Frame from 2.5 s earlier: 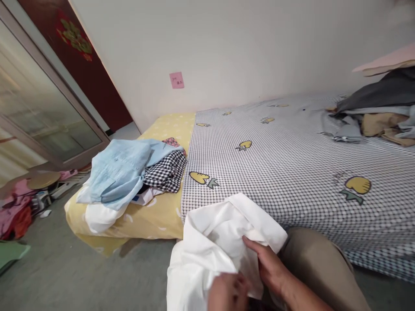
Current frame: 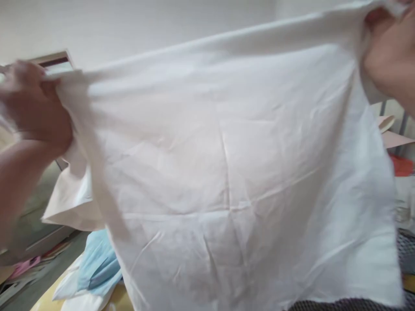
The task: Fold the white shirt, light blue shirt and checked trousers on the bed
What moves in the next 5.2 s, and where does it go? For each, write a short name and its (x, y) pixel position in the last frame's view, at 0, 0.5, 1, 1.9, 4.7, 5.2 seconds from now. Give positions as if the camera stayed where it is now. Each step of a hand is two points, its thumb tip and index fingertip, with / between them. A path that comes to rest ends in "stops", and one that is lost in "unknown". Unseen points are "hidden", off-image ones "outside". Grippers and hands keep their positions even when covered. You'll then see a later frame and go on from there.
white shirt: (230, 190) (234, 204) (234, 226) (236, 231) (236, 236) (234, 229)
right hand: (342, 24)/(309, 71) (281, 135)/(286, 133) (253, 178)/(256, 169) (256, 193)/(258, 190) (288, 233)/(280, 229) (240, 219)/(236, 214)

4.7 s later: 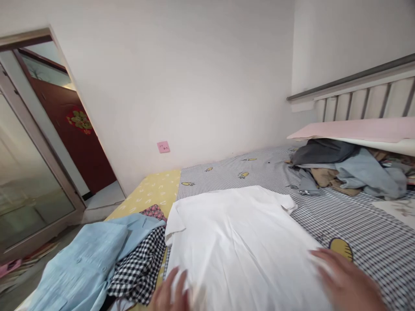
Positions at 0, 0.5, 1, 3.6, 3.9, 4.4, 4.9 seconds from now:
white shirt: (240, 259) (238, 247) (236, 247) (242, 260) (240, 256) (241, 254) (241, 250)
right hand: (313, 265)/(299, 256) (244, 235)/(240, 226) (263, 205)/(263, 199) (198, 294)/(192, 273) (198, 294)/(191, 271) (197, 295)/(191, 271) (196, 299)/(190, 272)

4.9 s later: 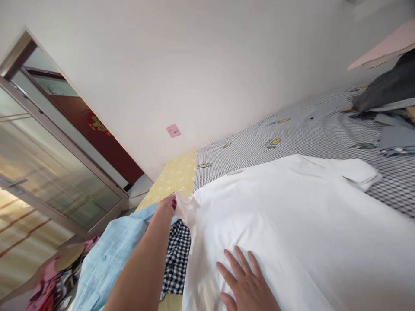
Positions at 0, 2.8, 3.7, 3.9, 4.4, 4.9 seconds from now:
white shirt: (279, 242) outside outside outside outside outside
right hand: (227, 294)/(216, 265) (278, 250)/(278, 244) outside outside outside outside

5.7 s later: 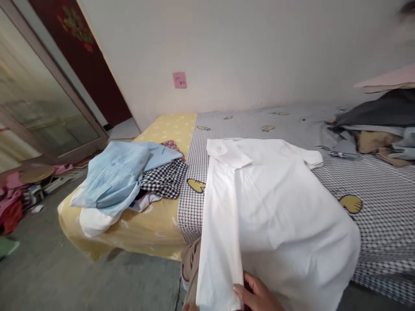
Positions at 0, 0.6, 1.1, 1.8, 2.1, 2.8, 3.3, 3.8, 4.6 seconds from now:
white shirt: (272, 212) (271, 204) (259, 193) (267, 200) (265, 201) (249, 190) (245, 185) (241, 184) (238, 185)

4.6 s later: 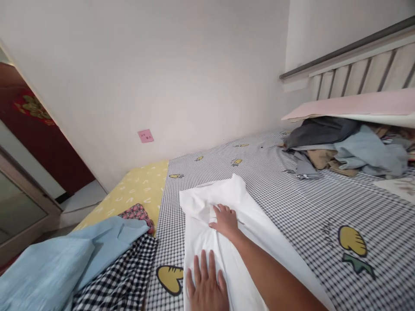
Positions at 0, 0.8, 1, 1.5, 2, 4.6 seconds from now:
white shirt: (230, 251) (231, 253) (238, 272) outside (245, 298) outside
left hand: (213, 271)/(210, 252) (214, 269)/(210, 249) (217, 271)/(211, 250) outside outside outside
right hand: (211, 222)/(210, 207) (206, 236)/(203, 215) (227, 279)/(213, 253) outside outside outside

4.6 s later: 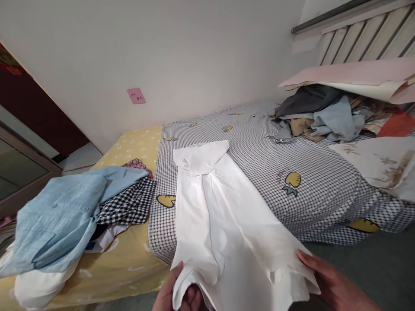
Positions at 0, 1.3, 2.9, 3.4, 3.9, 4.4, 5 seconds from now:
white shirt: (224, 216) (215, 194) (214, 214) (212, 212) (211, 210) (212, 206) (211, 205)
left hand: (187, 258)/(186, 270) (180, 226)/(175, 233) (171, 262)/(171, 276) (193, 268)/(201, 258) (197, 266)/(199, 249) (196, 265)/(190, 250) (190, 232)/(194, 231)

